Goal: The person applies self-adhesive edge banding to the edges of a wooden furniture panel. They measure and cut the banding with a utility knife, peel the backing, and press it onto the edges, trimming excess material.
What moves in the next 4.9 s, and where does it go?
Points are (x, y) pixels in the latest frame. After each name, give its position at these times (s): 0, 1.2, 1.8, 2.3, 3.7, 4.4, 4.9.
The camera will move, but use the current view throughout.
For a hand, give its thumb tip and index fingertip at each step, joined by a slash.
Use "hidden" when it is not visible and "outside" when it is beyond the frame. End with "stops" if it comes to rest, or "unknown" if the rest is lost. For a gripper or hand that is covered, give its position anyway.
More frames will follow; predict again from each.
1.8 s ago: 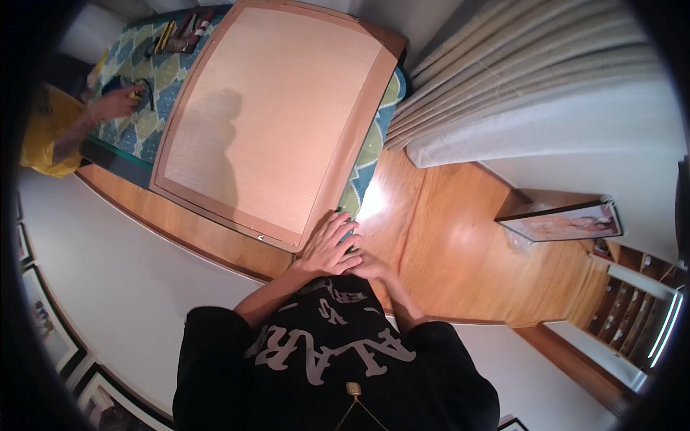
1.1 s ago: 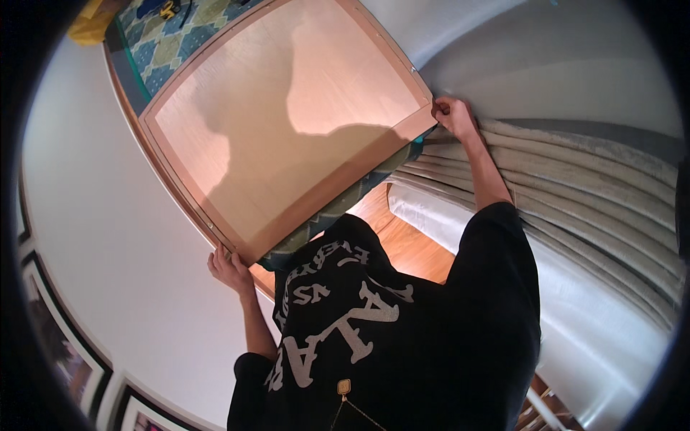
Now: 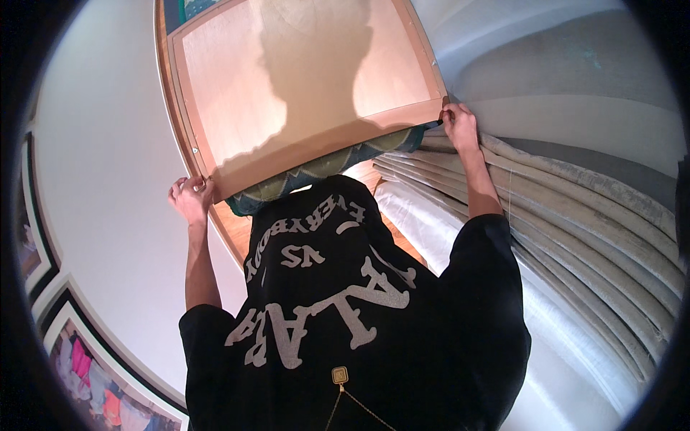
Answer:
roll of brown tape: hidden (215, 185) (215, 194) (209, 193) (232, 197) (231, 198) (224, 209)
yellow utility knife: outside outside outside outside (252, 207) (267, 221) (272, 209)
left hand: (207, 182)/(200, 181) (223, 194)/(220, 180) (241, 206)/(226, 186) (240, 205)/(221, 184) (239, 210)/(244, 174) (241, 208)/(246, 175) (238, 228)/(252, 197)
right hand: (445, 113)/(445, 108) (240, 208)/(245, 197) (228, 67)/(236, 59) outside (255, 214)/(262, 200) (261, 223)/(268, 215) (264, 210)/(270, 200)

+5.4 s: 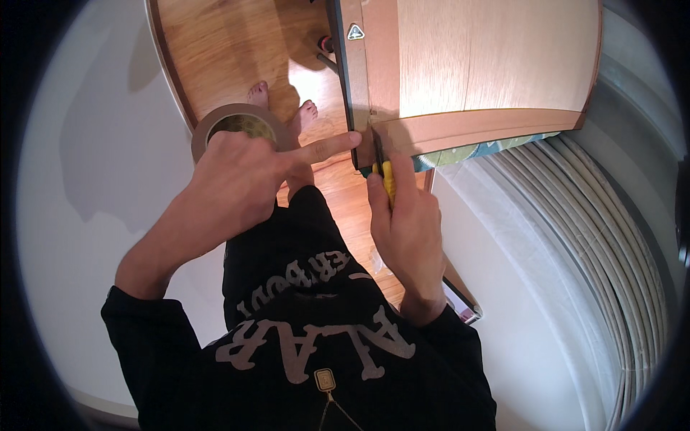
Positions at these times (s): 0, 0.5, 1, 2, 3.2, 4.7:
roll of brown tape: (239, 138) (248, 138) outside outside stops
yellow utility knife: (385, 175) (503, 171) (578, 132) (567, 140) (580, 41) outside
left hand: (274, 174)/(339, 149) (299, 216)/(416, 96) (473, 33)/(533, 10) (480, 119)/(485, 113) (473, 130)/(474, 120) outside
right hand: (373, 179)/(384, 161) (488, 173)/(496, 158) (571, 130)/(576, 122) (561, 142)/(563, 134) (560, 47)/(577, 30) outside

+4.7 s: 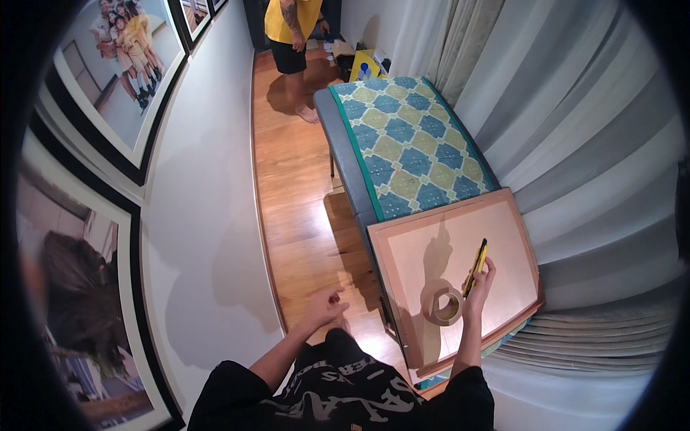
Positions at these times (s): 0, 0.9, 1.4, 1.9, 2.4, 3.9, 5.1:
yellow utility knife: (475, 267) (435, 159) (435, 166) stops
blue cloth pad: hidden (348, 32) (348, 32) (390, 166) (417, 345) (477, 350) (518, 328)
left hand: (347, 305)/(342, 290) (312, 80)/(309, 81) (379, 123)/(390, 115) (389, 136)/(394, 131) (395, 328)/(411, 325) (461, 353)/(458, 347) (459, 358)/(456, 347)
right hand: (473, 270)/(483, 257) (424, 159)/(438, 155) (381, 154)/(394, 166) (388, 154)/(404, 161) (431, 359)/(431, 364) (492, 333)/(497, 335) (528, 308)/(531, 304)

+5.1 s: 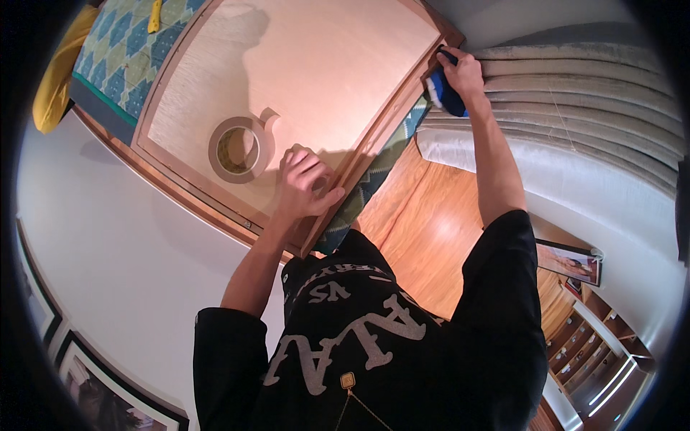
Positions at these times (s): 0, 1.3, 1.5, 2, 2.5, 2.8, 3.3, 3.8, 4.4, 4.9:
roll of brown tape: (239, 149) (239, 149) (239, 149) (239, 149) (239, 149) (239, 149) (239, 149) (239, 149) (239, 147) (286, 259)
blue cloth pad: (445, 88) (371, 162) (423, 99) (438, 65) (350, 209) (361, 162) (447, 73) (334, 228) (337, 94) (350, 85)
left hand: (343, 191)/(328, 177) (334, 180)/(327, 163) (335, 185)/(325, 166) (340, 196)/(326, 169) (335, 182)/(324, 157) (333, 179)/(322, 155) (340, 184)/(325, 157) (342, 168)/(326, 152) (271, 143)/(241, 106) (257, 229)/(256, 217)
right hand: (439, 55)/(444, 47) (367, 143)/(373, 134) (418, 75)/(427, 70) (434, 41)/(441, 41) (318, 214)/(315, 207) (353, 164)/(352, 155) (436, 50)/(444, 49) (312, 230)/(310, 223) (315, 105)/(318, 60) (316, 281)/(294, 249)

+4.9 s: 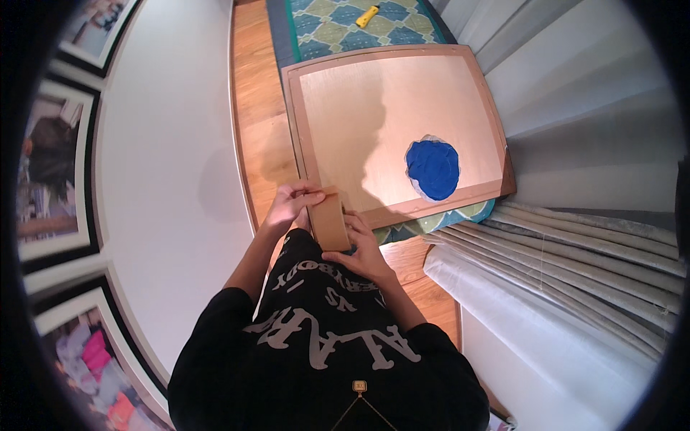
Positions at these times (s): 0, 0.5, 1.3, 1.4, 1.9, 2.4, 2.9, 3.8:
roll of brown tape: (329, 222) (285, 149) (352, 49) (382, 41) (405, 30) (433, 29) (435, 30) (432, 40)
left hand: (321, 194)/(324, 188) (287, 129)/(284, 124) (414, 50)/(415, 49) (431, 59)/(433, 58) (449, 59)/(452, 58) (474, 69)/(478, 68) (476, 71)/(478, 70) (489, 91)/(485, 88)
right hand: (325, 256)/(330, 226) (261, 190)/(286, 171) (329, 55)/(343, 63) (363, 42)/(371, 53) (393, 31)/(396, 43) (426, 34)/(428, 46) (428, 35)/(431, 47) (422, 41)/(415, 54)

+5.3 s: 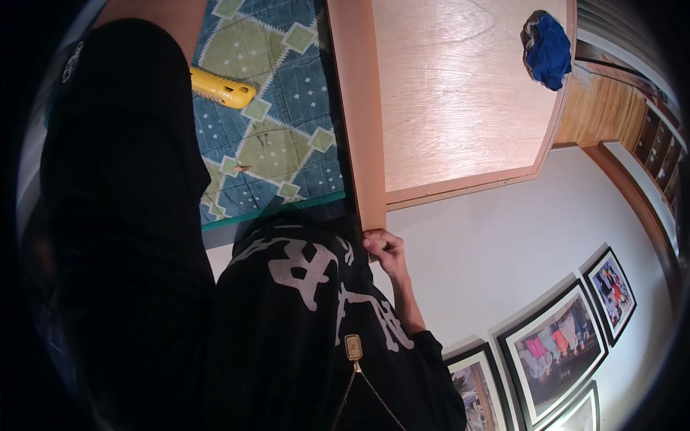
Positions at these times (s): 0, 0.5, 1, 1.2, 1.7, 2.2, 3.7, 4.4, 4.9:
roll of brown tape: (372, 244) (367, 241) (366, 226) (369, 220) (357, 213) (344, 204) (352, 206) stops
yellow utility knife: (220, 88) (220, 88) (220, 88) (220, 88) (220, 88) (220, 88) (389, 210) (387, 214) (399, 214)
right hand: (364, 242)/(364, 241) (360, 237)/(360, 236) (368, 214)/(359, 220) (368, 209)/(360, 214) (357, 203)/(348, 194) (250, 89)/(244, 43) (398, 197)/(390, 184) (399, 199)/(386, 189) (411, 200)/(397, 188)

